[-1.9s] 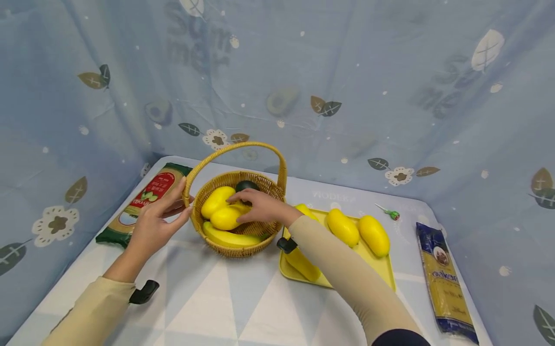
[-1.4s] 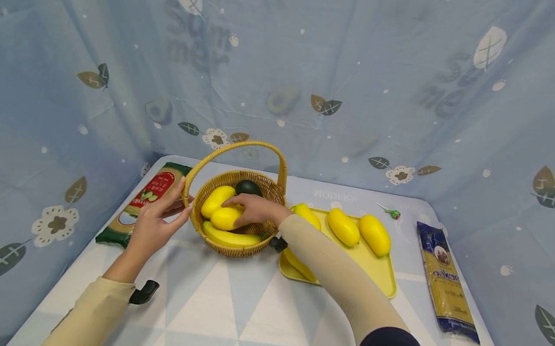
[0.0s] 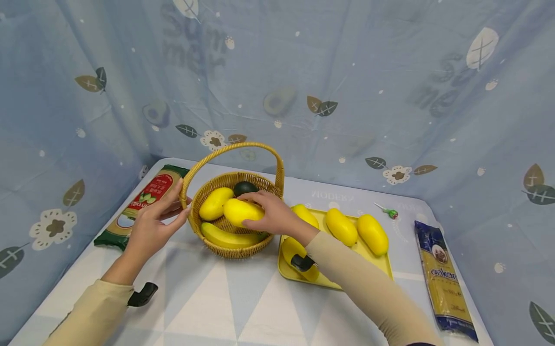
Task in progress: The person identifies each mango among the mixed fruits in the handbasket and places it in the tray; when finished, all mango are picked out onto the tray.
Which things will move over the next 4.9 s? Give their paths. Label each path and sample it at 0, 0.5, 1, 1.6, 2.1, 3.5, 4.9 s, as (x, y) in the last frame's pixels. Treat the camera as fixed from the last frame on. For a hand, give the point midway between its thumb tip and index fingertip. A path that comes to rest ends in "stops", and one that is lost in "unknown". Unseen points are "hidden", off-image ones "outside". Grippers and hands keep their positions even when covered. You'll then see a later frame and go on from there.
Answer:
yellow mango: (243, 212) (280, 216) (326, 231) (343, 257) stops
right hand: (237, 212) (274, 214) (321, 229) (337, 254) (334, 256) (309, 230) (225, 195)

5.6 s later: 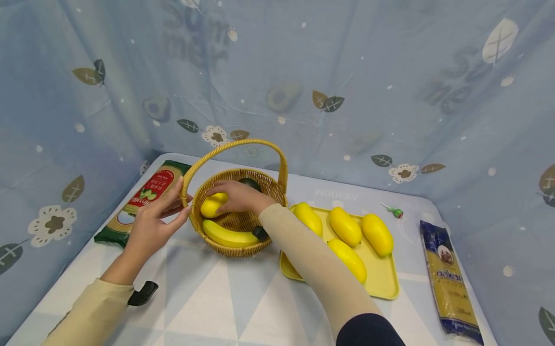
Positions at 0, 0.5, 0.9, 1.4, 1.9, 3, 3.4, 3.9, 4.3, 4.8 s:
yellow mango: (216, 204) (217, 211) (221, 214) (224, 213) (229, 208) (256, 211) (277, 215) (319, 228) (362, 239) (385, 259)
right hand: (208, 205) (212, 210) (216, 213) (215, 213) (221, 207) (249, 209) (270, 213) (314, 225) (356, 236) (379, 255)

